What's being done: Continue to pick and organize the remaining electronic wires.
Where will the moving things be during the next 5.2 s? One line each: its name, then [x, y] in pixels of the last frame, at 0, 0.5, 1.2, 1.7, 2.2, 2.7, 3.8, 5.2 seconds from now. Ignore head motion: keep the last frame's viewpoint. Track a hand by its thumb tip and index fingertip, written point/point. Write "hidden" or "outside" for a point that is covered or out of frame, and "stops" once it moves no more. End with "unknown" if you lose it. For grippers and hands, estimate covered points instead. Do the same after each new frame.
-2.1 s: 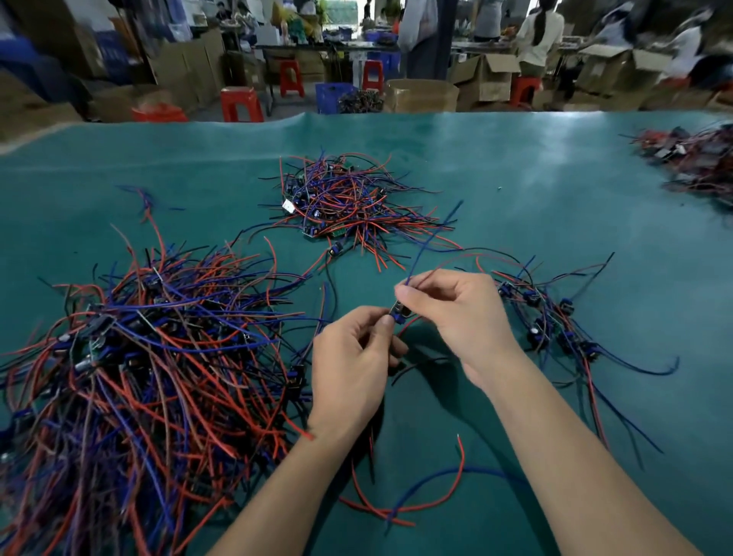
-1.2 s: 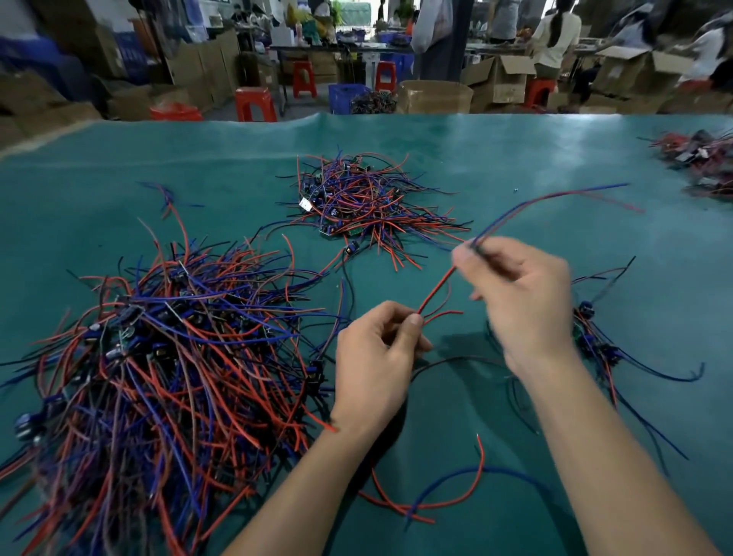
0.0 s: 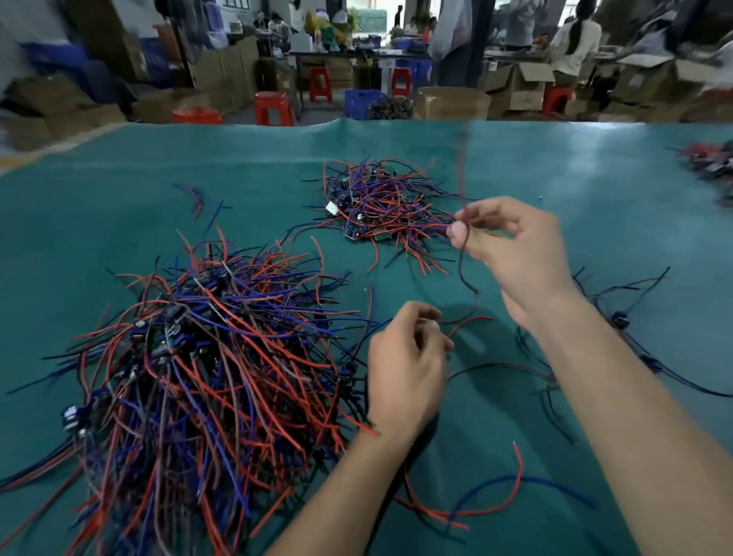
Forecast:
small circuit board with colored wires: [459, 229] [438, 304] [456, 311] [472, 326] [446, 297] [562, 187] [193, 299] [193, 299]
small circuit board with colored wires: hidden hidden hidden hidden hidden hidden [394, 246] [445, 303]
left hand: [430, 324]/[441, 320] [437, 319]/[447, 317] [439, 319]/[455, 328] [449, 332]/[461, 340] [430, 311]/[436, 328] [455, 320]/[454, 334] [434, 329]/[434, 310] [432, 311]/[448, 318]
right hand: [447, 231]/[460, 216] [446, 324]/[443, 310] [458, 297]/[447, 298] [545, 258]/[545, 271] [431, 306]/[442, 321] [541, 184]/[542, 194] [400, 246]/[406, 249] [437, 288]/[436, 302]

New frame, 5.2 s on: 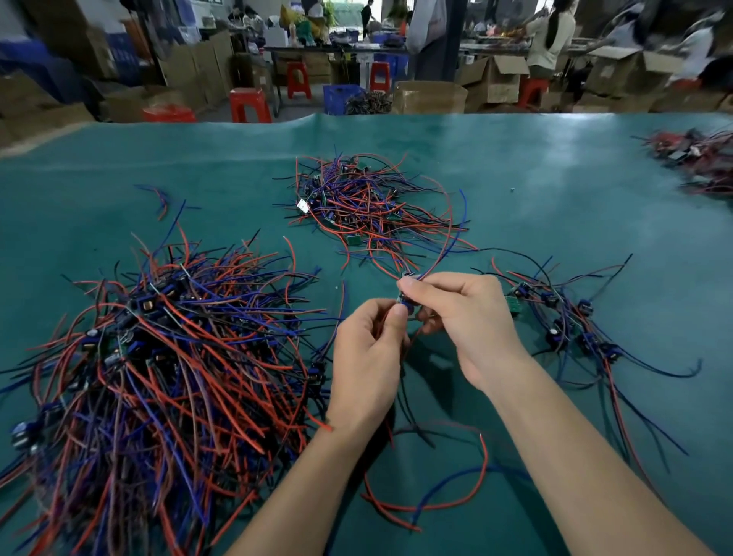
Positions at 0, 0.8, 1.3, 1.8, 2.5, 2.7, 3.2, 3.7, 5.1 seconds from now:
small circuit board with colored wires: [407, 298] [397, 293] [451, 135] [169, 289] stops
small circuit board with colored wires: hidden hidden [403, 277] [396, 276] [424, 300] [440, 296] [420, 307] [434, 304] hidden
left hand: [399, 306]/[415, 313] [381, 300]/[396, 316] [414, 317]/[418, 336] [404, 322]/[413, 322] [381, 295]/[400, 299] [385, 293]/[400, 312] [407, 286]/[425, 342] [418, 319]/[428, 336] [422, 323]/[434, 336]
right hand: [403, 283]/[402, 296] [409, 273]/[408, 301] [462, 128]/[456, 138] [379, 230]/[391, 223] [429, 288]/[409, 280] [445, 279]/[421, 272] [424, 294]/[405, 286] [437, 278]/[442, 275] unknown

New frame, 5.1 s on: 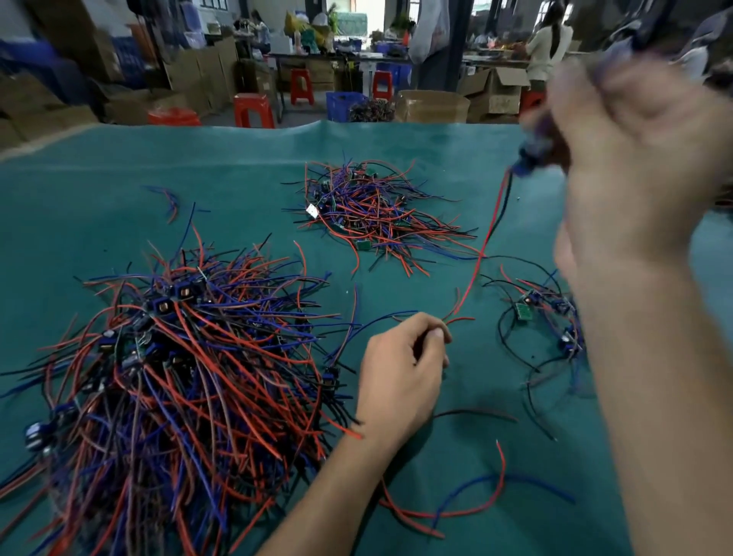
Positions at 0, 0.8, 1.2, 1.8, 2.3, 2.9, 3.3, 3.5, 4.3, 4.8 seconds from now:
small circuit board with colored wires: [364, 245] [390, 247] [400, 248] [399, 304] [424, 310] [447, 320] [415, 298] [447, 286] [194, 261] [194, 261]
left hand: [436, 330]/[448, 343] [424, 333]/[433, 329] [404, 309]/[410, 313] [397, 313]/[410, 322] [431, 315]/[436, 324] [438, 331]/[443, 344] [407, 311]/[416, 329] [429, 323]/[433, 344] [422, 331]/[418, 350] [419, 326]/[429, 342]

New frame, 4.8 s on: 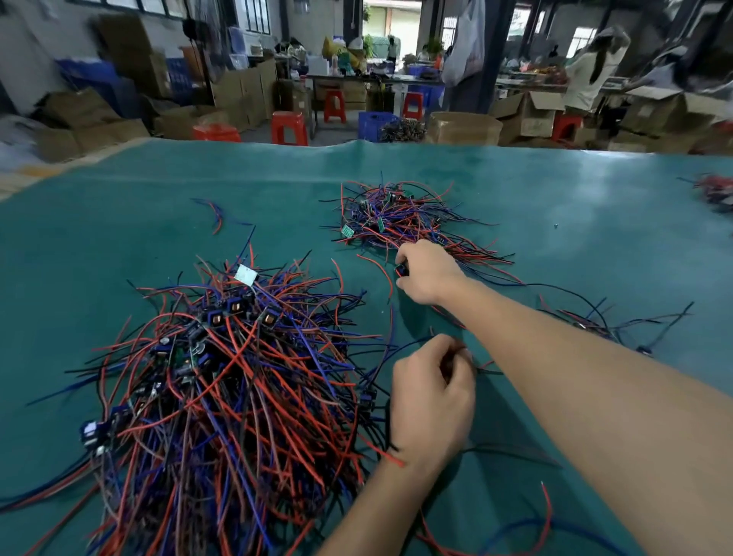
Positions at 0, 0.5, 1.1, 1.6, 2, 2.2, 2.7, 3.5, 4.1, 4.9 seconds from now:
small circuit board with colored wires: [403, 268] [467, 273] [551, 290] [524, 329] [652, 299] [637, 316] [474, 336] [455, 326] [661, 252] hidden
left hand: [460, 353]/[470, 370] [458, 349]/[465, 355] [455, 329]/[471, 346] [478, 354]/[486, 370] [428, 322]/[461, 347] [461, 325]/[482, 369] [461, 344]/[469, 379] [446, 334]/[459, 353] [484, 356]/[480, 383] [464, 343]/[467, 353]
right hand: [401, 278]/[401, 262] [451, 263]/[462, 263] [558, 284]/[553, 272] [519, 317]/[523, 307] [650, 287]/[675, 261] [607, 293]/[613, 270] [479, 318]/[466, 320] [552, 308]/[544, 317] [659, 238]/[660, 241] [430, 269]/[419, 265]

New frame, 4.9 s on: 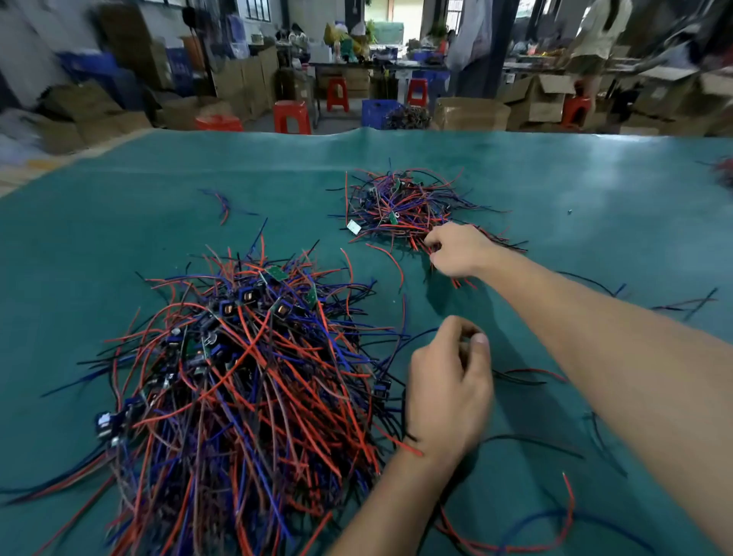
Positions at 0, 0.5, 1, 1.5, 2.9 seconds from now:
small circuit board with colored wires: [433, 244] [499, 225] [479, 322] [489, 316] [498, 315]
right hand: [441, 258]/[429, 254] [492, 227]/[480, 227] [508, 415]/[486, 406] [487, 313]/[473, 302] [479, 331]/[479, 323]

